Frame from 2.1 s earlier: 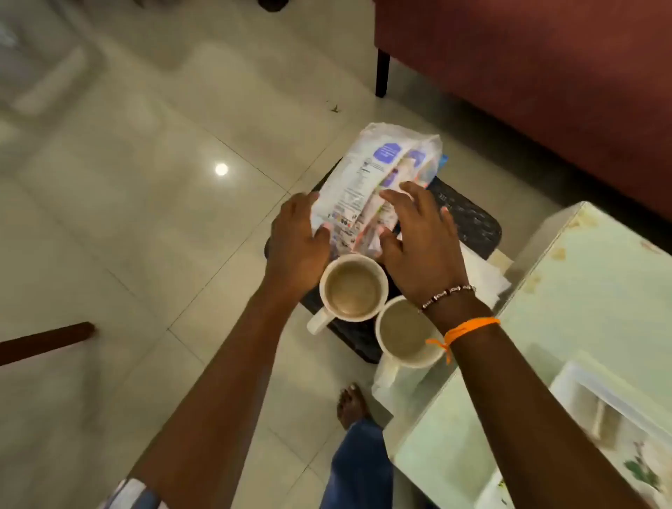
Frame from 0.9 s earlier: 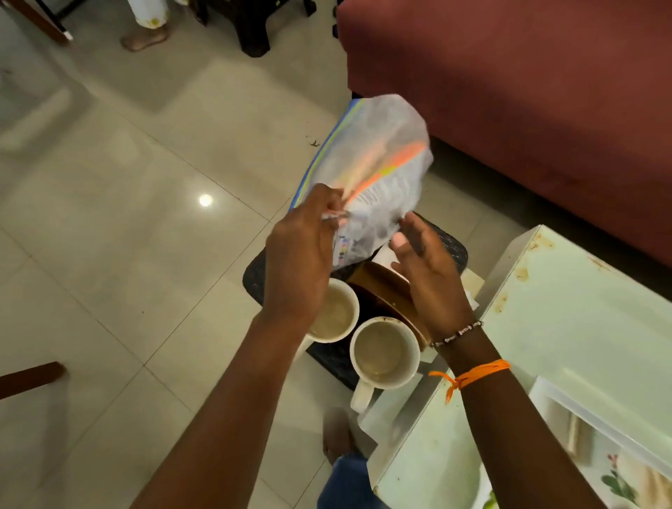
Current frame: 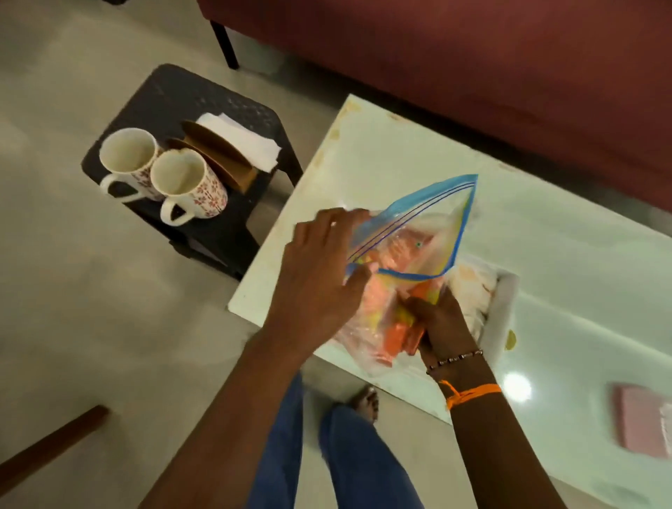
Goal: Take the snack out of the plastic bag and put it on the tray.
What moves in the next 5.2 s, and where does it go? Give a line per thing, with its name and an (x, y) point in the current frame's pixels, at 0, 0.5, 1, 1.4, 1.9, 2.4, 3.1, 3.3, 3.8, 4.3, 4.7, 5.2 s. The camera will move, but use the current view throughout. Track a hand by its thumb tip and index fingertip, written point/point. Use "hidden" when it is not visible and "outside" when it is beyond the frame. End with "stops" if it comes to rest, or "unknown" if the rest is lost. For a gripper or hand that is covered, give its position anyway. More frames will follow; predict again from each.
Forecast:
clear zip plastic bag: (404, 268) (338, 352) (340, 381) (334, 450) (339, 460) (380, 443) (444, 411) (434, 413) (392, 421) (402, 421) (441, 379) (453, 365)
orange Kurkure snack packet: hidden hidden hidden hidden hidden (430, 424) (501, 374) (507, 387) (504, 382) stops
orange Kurkure snack packet: hidden hidden hidden hidden hidden hidden hidden hidden hidden hidden (566, 342) (529, 309)
left hand: (372, 266)/(369, 220) (338, 362)/(351, 339) (248, 367)/(261, 337) (256, 401)/(266, 354) (283, 413)/(289, 367) (390, 411)/(384, 355) (459, 403)/(455, 351) (437, 398)/(433, 350) (342, 404)/(336, 354) (386, 400)/(372, 350) (440, 358)/(428, 317) (454, 347)/(443, 310)
right hand: (399, 299)/(400, 276) (370, 347)/(350, 342) (423, 387)/(434, 360) (279, 369)/(285, 332) (306, 347)/(314, 328) (461, 451)/(448, 427) (513, 408)/(510, 377) (524, 410)/(529, 386) (334, 348)/(326, 312) (373, 360)/(361, 359) (600, 377)/(602, 348) (541, 329)/(538, 316)

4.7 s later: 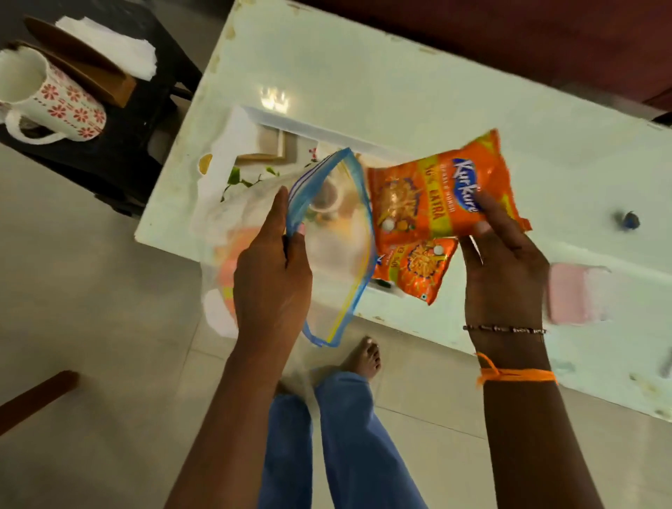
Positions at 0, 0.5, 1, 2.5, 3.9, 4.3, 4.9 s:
clear zip plastic bag: (304, 247) (327, 237) (292, 245) (286, 238) (228, 293) (138, 350) (130, 359)
orange Kurkure snack packet: (443, 194) (437, 191) (427, 202) stops
orange Kurkure snack packet: hidden hidden hidden (414, 134) (350, 161) stops
orange Kurkure snack packet: hidden hidden hidden (232, 237) (214, 288) (98, 317) (177, 325)
left hand: (296, 223)/(282, 182) (323, 216)/(312, 180) (264, 233)/(248, 191) (271, 229)/(268, 189) (160, 286)/(153, 245) (95, 345)/(96, 294) (131, 342)/(128, 296)
right hand: (473, 221)/(477, 192) (446, 205)/(447, 195) (369, 219)/(343, 214) (435, 133)/(436, 100) (267, 245)/(243, 252) (194, 309)/(204, 303) (162, 327)/(163, 317)

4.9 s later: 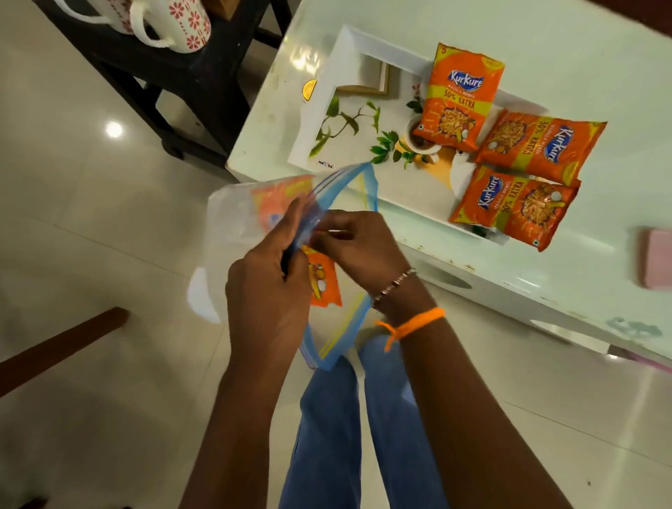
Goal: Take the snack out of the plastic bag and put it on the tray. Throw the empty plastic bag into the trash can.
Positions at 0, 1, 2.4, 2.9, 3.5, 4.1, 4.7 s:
clear zip plastic bag: (294, 257) (365, 246) (555, 273) outside outside outside outside
orange Kurkure snack packet: (304, 241) (425, 196) stops
left hand: (297, 239)/(294, 193) (320, 237)/(294, 186) (511, 259)/(547, 198) outside outside outside outside
right hand: (305, 237)/(302, 228) (470, 262)/(465, 219) (626, 338)/(669, 294) outside outside outside outside

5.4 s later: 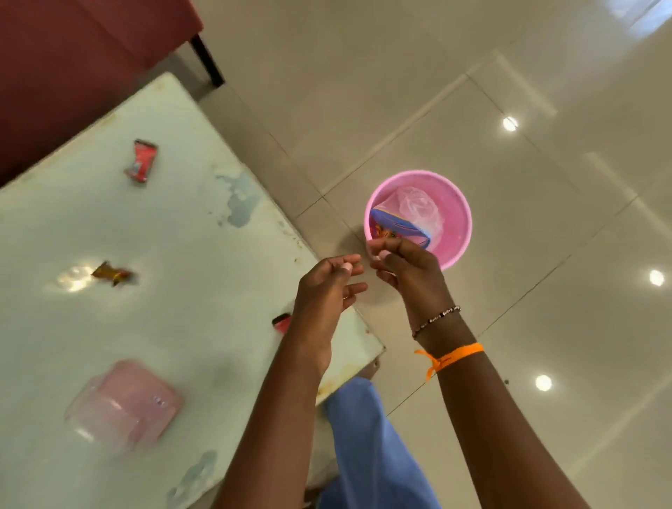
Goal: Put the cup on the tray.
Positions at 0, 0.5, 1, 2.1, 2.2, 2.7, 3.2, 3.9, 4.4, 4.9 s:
left hand: (346, 267)/(364, 257) outside outside outside outside outside outside outside outside outside
right hand: (382, 255)/(368, 244) outside outside outside outside outside outside outside outside outside

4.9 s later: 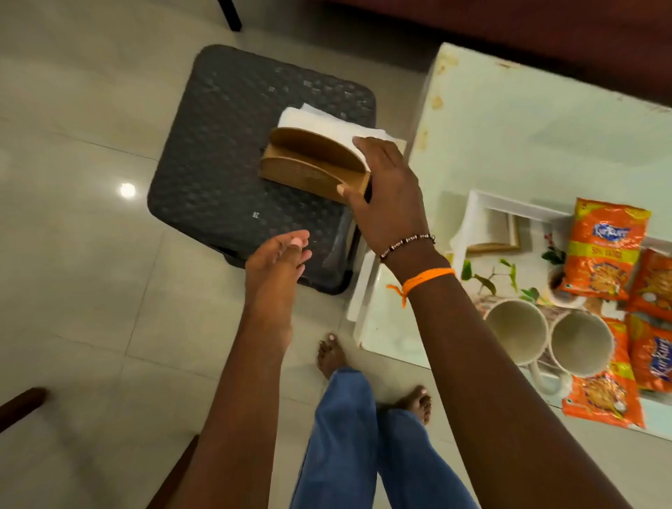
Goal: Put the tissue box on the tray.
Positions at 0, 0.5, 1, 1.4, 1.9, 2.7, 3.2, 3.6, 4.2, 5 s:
brown wooden tissue holder: (313, 165) (342, 201) (508, 258) (514, 277) (513, 281) stops
folded white tissues: (331, 126) (331, 126) (331, 126) (331, 126) (331, 126) (331, 126) (331, 126) (336, 137) (529, 250) (529, 275)
left hand: (300, 240)/(312, 230) (280, 198)/(271, 179) (481, 260)/(501, 250) (493, 283)/(505, 276) (490, 280)/(502, 279) (505, 267)/(517, 264) (421, 223)/(432, 216) (340, 202)/(353, 194) (473, 261)/(470, 233) (481, 269)/(481, 251)
right hand: (341, 182)/(355, 135) (371, 214)/(374, 177) (561, 289)/(565, 255) (565, 301)/(560, 266) (598, 271)/(579, 256) (582, 275)/(558, 265) (481, 206)/(462, 201) (365, 151)/(365, 153) (559, 257)/(582, 235) (577, 295)/(569, 270)

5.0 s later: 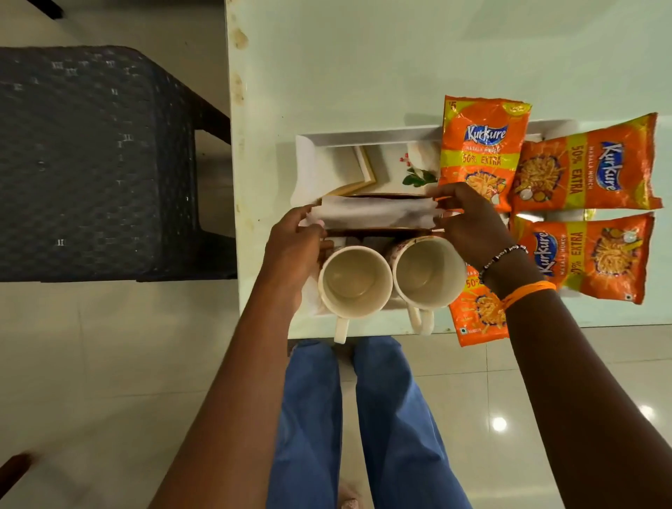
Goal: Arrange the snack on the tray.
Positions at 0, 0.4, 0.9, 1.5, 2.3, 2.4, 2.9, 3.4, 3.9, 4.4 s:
orange Kurkure snack packet: (583, 256) (583, 256) (583, 256) (583, 256) (547, 248) (557, 253) (566, 247) (586, 250) (605, 257) (605, 257)
orange Kurkure snack packet: (585, 169) (585, 169) (585, 169) (583, 167) (592, 154) stops
orange Kurkure snack packet: (483, 152) (483, 152) (481, 154) (493, 118) (488, 127) stops
orange Kurkure snack packet: (479, 310) (479, 310) (479, 310) (479, 310) (508, 290) (485, 275) (480, 268) (494, 268) (489, 282) (489, 282)
left hand: (318, 225)/(319, 203) (322, 194)/(314, 171) (414, 161)/(398, 155) (480, 142)/(463, 116) (520, 235)/(520, 211) (538, 280)/(527, 227) (494, 310)/(540, 252) (536, 326)/(539, 250) (341, 212)/(325, 205) (341, 216)/(336, 204)
right hand: (436, 218)/(426, 191) (489, 206)/(481, 184) (500, 197)/(506, 167) (541, 158)/(548, 121) (561, 239)/(567, 202) (597, 248)/(624, 203) (602, 231)/(626, 216) (637, 233)/(666, 201) (431, 220)/(417, 182) (433, 228)/(416, 185)

